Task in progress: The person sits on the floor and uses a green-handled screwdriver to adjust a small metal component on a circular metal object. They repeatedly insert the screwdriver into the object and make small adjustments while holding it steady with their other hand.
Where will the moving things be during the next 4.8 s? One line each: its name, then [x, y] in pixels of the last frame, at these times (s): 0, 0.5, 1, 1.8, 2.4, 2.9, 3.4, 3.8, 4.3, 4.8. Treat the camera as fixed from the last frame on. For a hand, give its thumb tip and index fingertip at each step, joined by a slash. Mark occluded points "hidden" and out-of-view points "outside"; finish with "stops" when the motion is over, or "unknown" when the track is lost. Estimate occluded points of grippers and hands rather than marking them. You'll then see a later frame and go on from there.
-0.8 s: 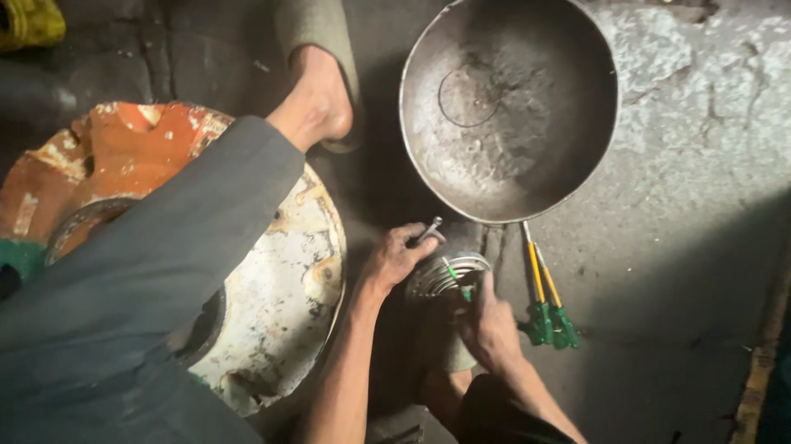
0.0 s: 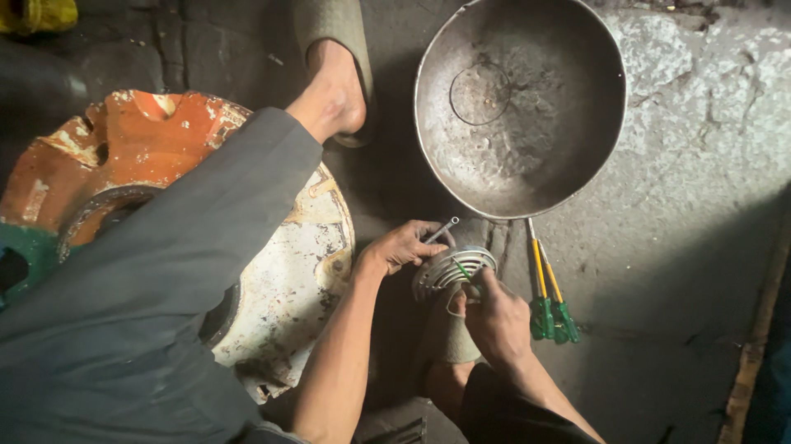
green-handled screwdriver: [471, 282] [475, 285] [468, 293] [465, 295] [469, 295] [471, 278] [477, 275] [477, 272] stops
small silver wrench: [440, 232] [463, 160] [495, 84] [505, 97] [471, 149] [435, 204] [443, 221] stops
left hand: [448, 251]/[449, 250] [463, 172]/[458, 174] [482, 92]/[486, 90] [487, 103]/[501, 90] [505, 100]/[509, 92] [452, 221]/[448, 214] [451, 240]/[449, 235] [448, 245]/[445, 238] [449, 246]/[448, 241] [453, 242]/[455, 238]
right hand: [466, 293]/[474, 279] [469, 293]/[477, 274] [471, 307]/[474, 283] [467, 312]/[471, 285] [470, 308]/[475, 276] [462, 293]/[475, 278] [471, 289]/[479, 268] [472, 289]/[481, 270] [479, 295]/[482, 269] [483, 272]/[476, 283]

